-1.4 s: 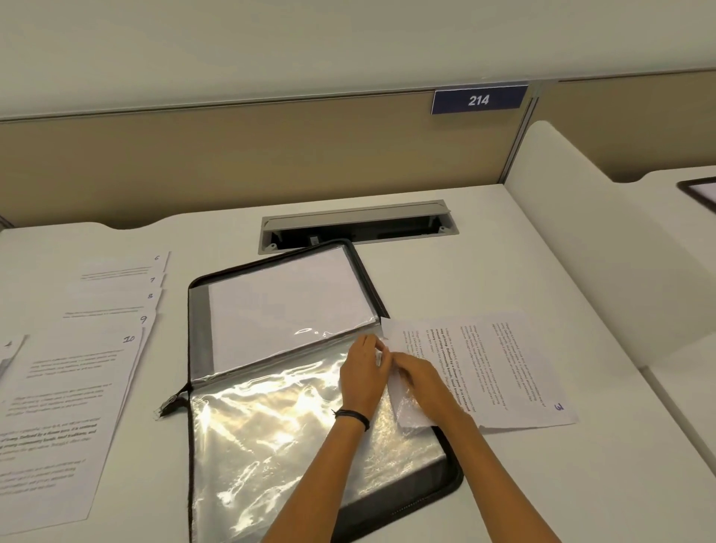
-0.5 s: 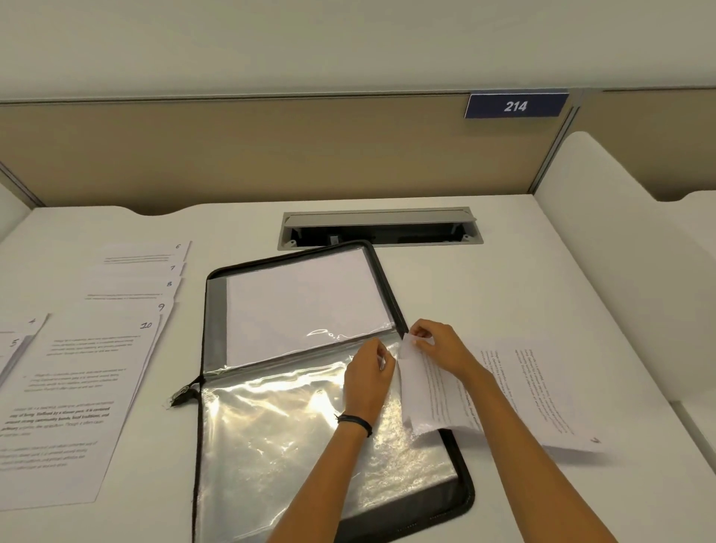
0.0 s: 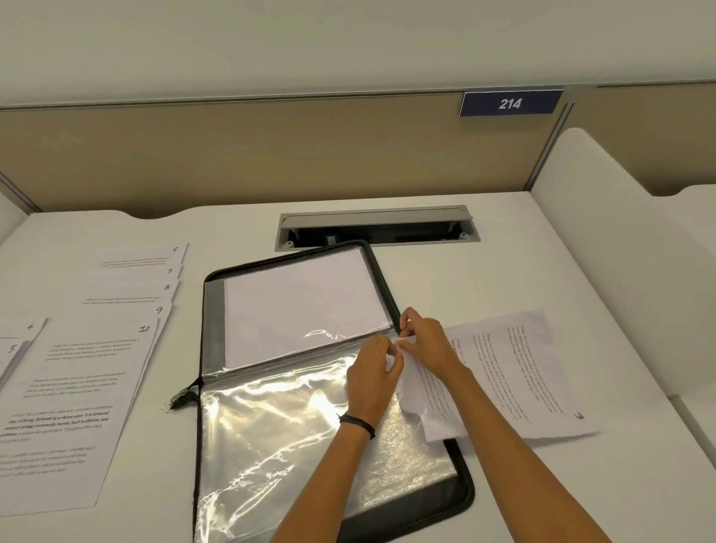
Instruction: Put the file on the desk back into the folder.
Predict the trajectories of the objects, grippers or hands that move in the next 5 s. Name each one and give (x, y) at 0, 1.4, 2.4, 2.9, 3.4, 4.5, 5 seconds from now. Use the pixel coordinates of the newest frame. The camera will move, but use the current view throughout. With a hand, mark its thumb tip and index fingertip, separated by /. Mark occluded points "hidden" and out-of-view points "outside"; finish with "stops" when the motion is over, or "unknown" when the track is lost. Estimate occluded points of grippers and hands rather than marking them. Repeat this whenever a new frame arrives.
printed sheet numbered 3: (492, 377) (488, 386) (459, 389) (440, 390) (436, 390) (382, 407) (354, 415)
left hand: (399, 351)/(395, 357) (415, 401)/(400, 362) (260, 384)/(253, 362) (219, 405)/(199, 380) (208, 403)/(198, 378) (198, 402)/(197, 379) (193, 399)/(195, 379)
right hand: (395, 343)/(401, 331) (515, 359)/(524, 343) (528, 361)/(531, 354) (523, 357)/(513, 348) (504, 365)/(504, 357) (445, 365)/(446, 370) (421, 371)/(422, 367)

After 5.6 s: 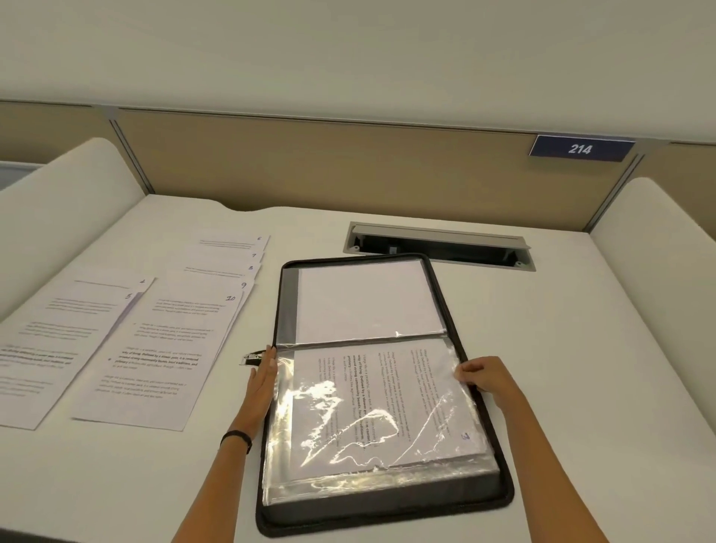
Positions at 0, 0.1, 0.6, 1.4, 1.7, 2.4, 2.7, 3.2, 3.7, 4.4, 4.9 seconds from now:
printed sheet numbered 3: (378, 406) (374, 407) (377, 409) (384, 404) (383, 397) (397, 357) (387, 308) (370, 304) stops
left hand: (272, 359)/(272, 345) (273, 362)/(274, 345) (269, 377)/(273, 349) (279, 375)/(283, 352) (275, 376)/(289, 355) (283, 345)/(288, 351) (283, 329)/(286, 325) (280, 339)/(280, 322) (283, 348)/(282, 327) (147, 340)/(150, 324) (100, 344)/(94, 326)
right hand: (455, 378)/(456, 375) (449, 380)/(450, 374) (462, 363)/(455, 379) (474, 380)/(469, 396) (480, 366)/(473, 378) (492, 333)/(484, 325) (479, 339)/(475, 327) (341, 357)/(342, 339) (335, 363)/(341, 344) (341, 365)/(347, 359) (273, 345)/(263, 328)

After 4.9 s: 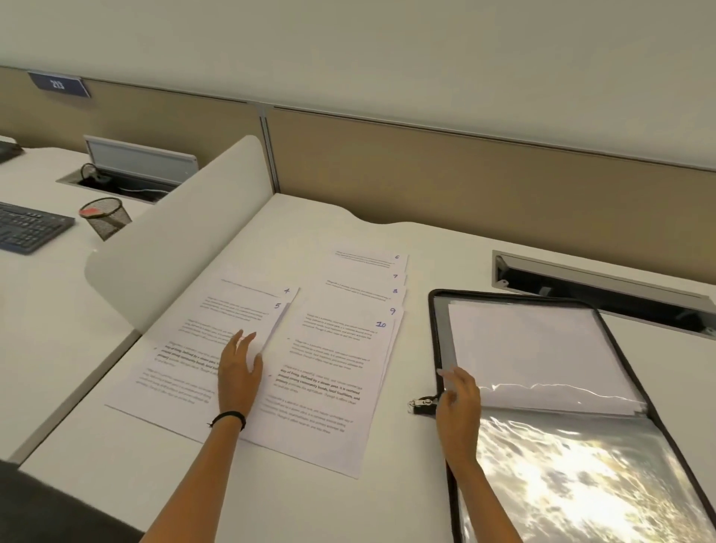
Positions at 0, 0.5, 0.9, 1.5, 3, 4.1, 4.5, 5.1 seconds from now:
printed sheet numbered 4: (253, 288) (253, 288) (253, 288) (247, 295) (299, 261) (446, 283) (515, 309) (596, 377)
left hand: (259, 357)/(253, 336) (257, 357)/(246, 340) (250, 351)/(235, 335) (247, 350)/(234, 333) (244, 353)/(237, 336) (376, 347)/(366, 332) (436, 364)/(435, 351) (501, 394)/(501, 384)
right hand: (446, 393)/(435, 372) (332, 361)/(317, 346) (278, 341)/(284, 326) (270, 333)/(265, 323) (321, 263)/(320, 262) (491, 318)/(496, 311) (589, 365)/(600, 354) (678, 433)/(675, 437)

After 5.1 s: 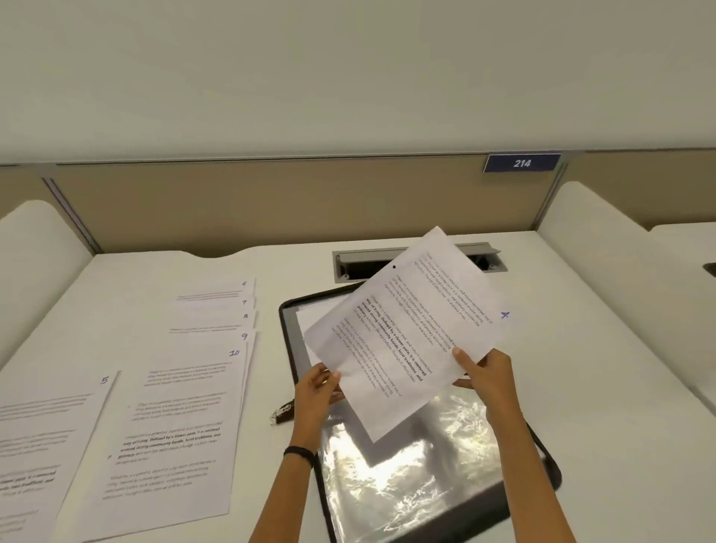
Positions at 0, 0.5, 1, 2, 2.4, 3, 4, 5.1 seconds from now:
printed sheet numbered 4: (408, 330) (526, 322) (575, 327) (592, 332) (563, 335) (561, 363) (561, 378) (547, 389)
left hand: (339, 373)/(337, 365) (424, 389)/(431, 373) (486, 399)/(457, 365) (476, 382)/(460, 369) (465, 383)/(459, 367) (497, 390)/(464, 362) (466, 375)/(471, 371) (495, 384)/(477, 361)
right hand: (453, 350)/(457, 354) (554, 359)/(561, 353) (603, 364)/(612, 359) (616, 376)/(626, 370) (585, 376)/(592, 371) (596, 395)/(599, 386) (603, 413)/(602, 412) (588, 410)/(653, 405)

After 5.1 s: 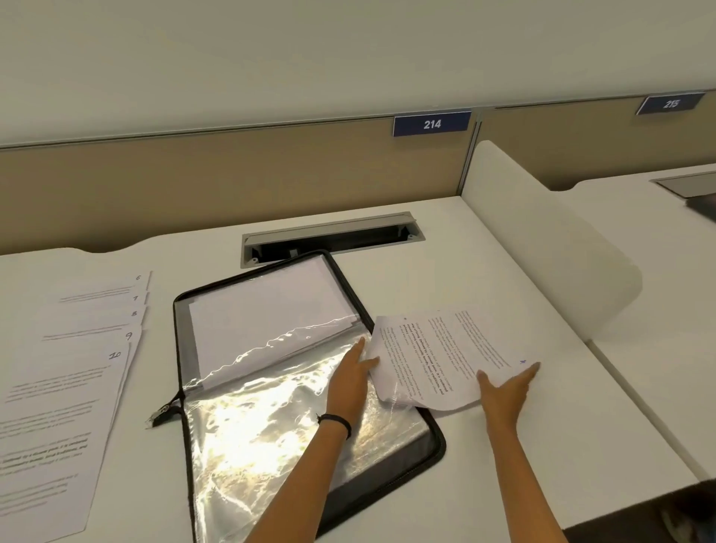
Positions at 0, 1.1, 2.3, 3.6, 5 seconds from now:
printed sheet numbered 4: (442, 358) (445, 355) (447, 352) (441, 359) (424, 345)
left hand: (378, 361)/(365, 338) (360, 350)/(359, 326) (365, 346)/(378, 333) (420, 411)/(407, 404) (411, 390)/(420, 395)
right hand: (477, 375)/(536, 363) (379, 350)/(367, 341) (381, 353)/(375, 361) (481, 345)/(499, 326) (477, 324)/(483, 305)

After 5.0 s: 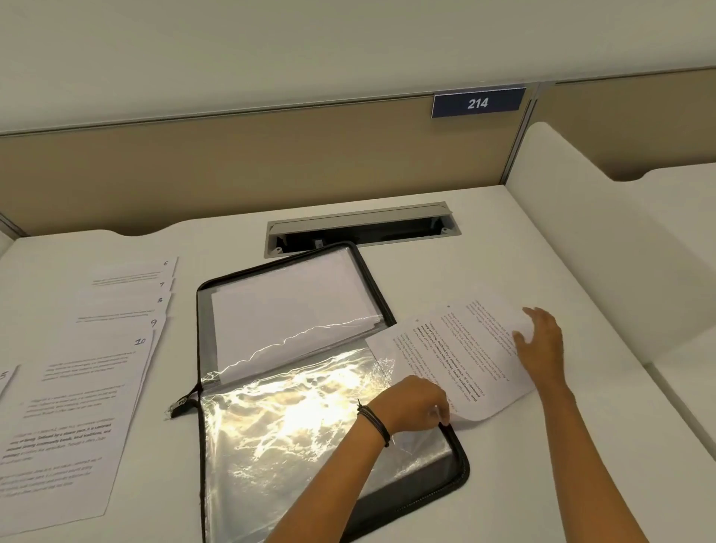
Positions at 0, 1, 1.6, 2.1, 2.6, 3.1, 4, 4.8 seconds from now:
printed sheet numbered 4: (453, 356) (459, 363) (460, 364) (457, 367) (455, 367) (446, 369) (411, 386) (340, 411)
left hand: (435, 407)/(445, 413) (437, 423)/(431, 412) (438, 422)/(436, 414) (399, 382)/(397, 352) (398, 384)/(393, 351) (366, 367)/(364, 339) (215, 400)/(216, 379) (208, 429)/(209, 418)
right hand: (516, 336)/(524, 315) (431, 424)/(429, 421) (447, 424)/(428, 431) (500, 375)/(491, 356) (506, 353)/(520, 332) (495, 340)/(505, 322) (474, 348)/(480, 353) (404, 369)/(401, 370)

